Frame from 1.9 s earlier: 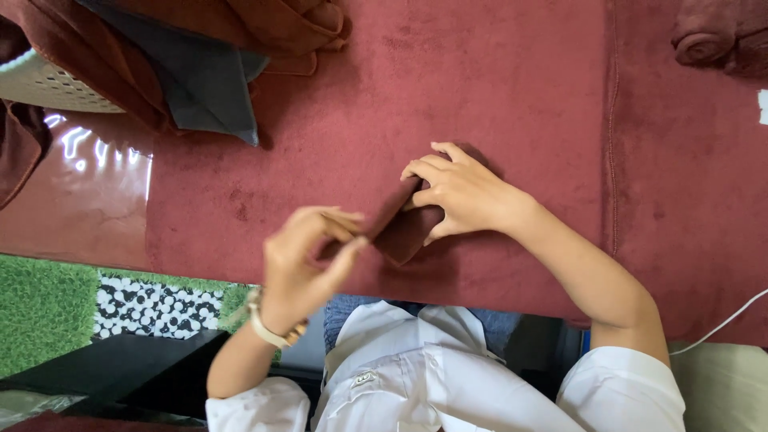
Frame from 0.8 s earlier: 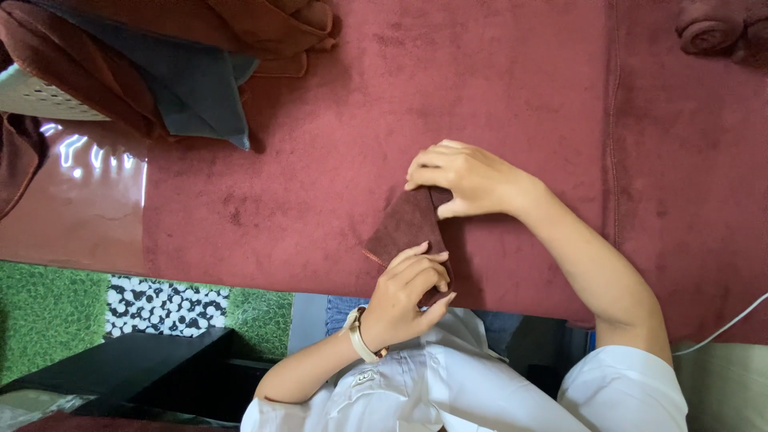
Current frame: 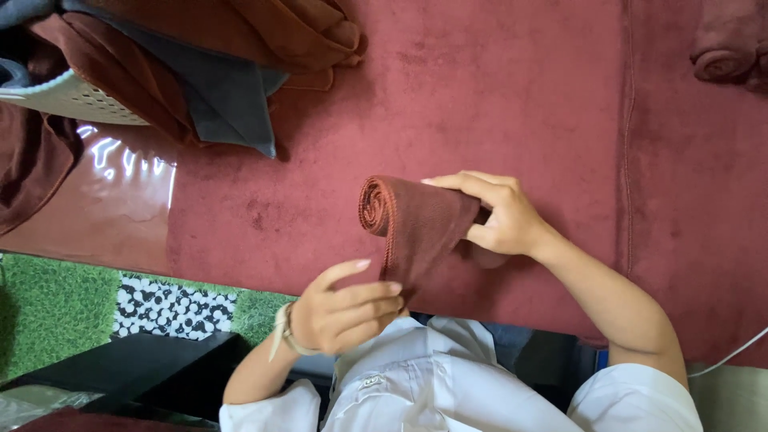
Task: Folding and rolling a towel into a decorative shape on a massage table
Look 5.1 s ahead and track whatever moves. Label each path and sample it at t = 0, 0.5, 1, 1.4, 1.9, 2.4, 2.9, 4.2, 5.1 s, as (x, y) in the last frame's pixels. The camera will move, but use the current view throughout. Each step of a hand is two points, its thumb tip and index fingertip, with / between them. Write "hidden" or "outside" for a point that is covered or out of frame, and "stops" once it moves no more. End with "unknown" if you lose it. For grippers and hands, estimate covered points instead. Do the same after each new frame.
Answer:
rolled maroon towel: (426, 222) (452, 270) (445, 109) (452, 112) (453, 106) (451, 110) (469, 110) (453, 121) (449, 127)
left hand: (398, 311)/(393, 320) (371, 254)/(367, 262) (431, 101)/(434, 112) (456, 103)/(459, 89) (440, 88)/(441, 80) (440, 98)/(438, 93) (474, 103)/(465, 116) (458, 133)/(442, 129) (450, 146)/(432, 140)
right hand: (444, 226)/(428, 186) (465, 269)/(436, 212) (498, 129)/(500, 96) (474, 106)/(475, 96) (479, 104)/(472, 114) (480, 111)/(468, 120) (487, 95)/(483, 97) (457, 138)/(470, 134) (450, 150)/(454, 144)

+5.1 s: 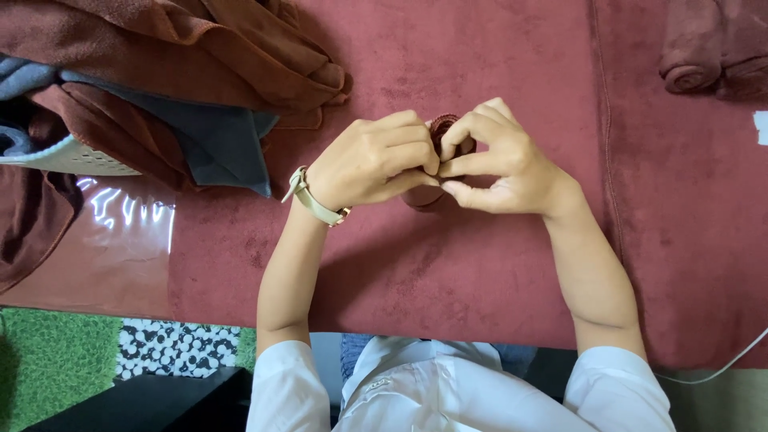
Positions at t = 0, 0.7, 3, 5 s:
rolled maroon towel: (437, 158) (437, 157) (654, 57) (654, 57)
maroon towel with orange hem: (186, 50) (186, 50) (164, 66) (462, 306)
left hand: (439, 178)/(421, 173) (441, 174)/(420, 169) (166, 98)/(145, 123) (101, 274)/(89, 249)
right hand: (439, 181)/(443, 175) (442, 178)/(446, 167) (636, 85)/outside unknown

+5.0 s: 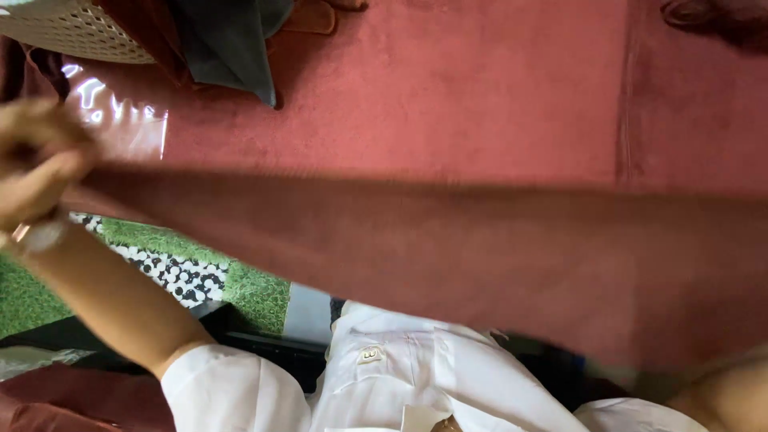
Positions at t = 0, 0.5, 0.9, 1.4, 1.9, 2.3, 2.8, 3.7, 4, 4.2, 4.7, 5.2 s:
maroon towel with orange hem: (456, 246) (476, 184) (467, 180) (453, 168) (449, 172) (502, 186) (536, 179) (523, 181) (537, 179) (539, 178) (541, 171) (530, 187)
left hand: (83, 162)/(70, 134) (267, 67)/(256, 62) (255, 60)/(250, 54) (263, 62)/(258, 55) (263, 61)/(262, 58) (259, 45)/(258, 56) (257, 55)/(253, 51) (409, 60)/(404, 56) (471, 81)/(470, 76) (474, 77)/(471, 75) (469, 161)/(470, 160) (439, 286)/(459, 277)

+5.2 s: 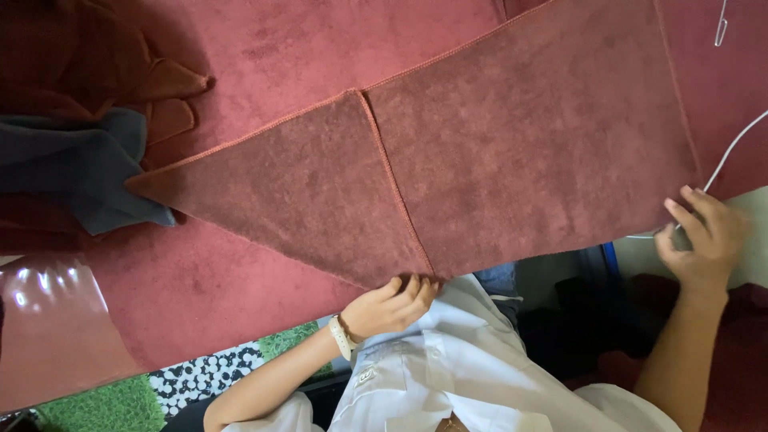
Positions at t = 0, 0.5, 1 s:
left hand: (420, 305)/(435, 286) (412, 314)/(423, 295) (424, 309)/(432, 303)
right hand: (677, 220)/(668, 204) (702, 221)/(681, 211) (741, 192)/(735, 162)

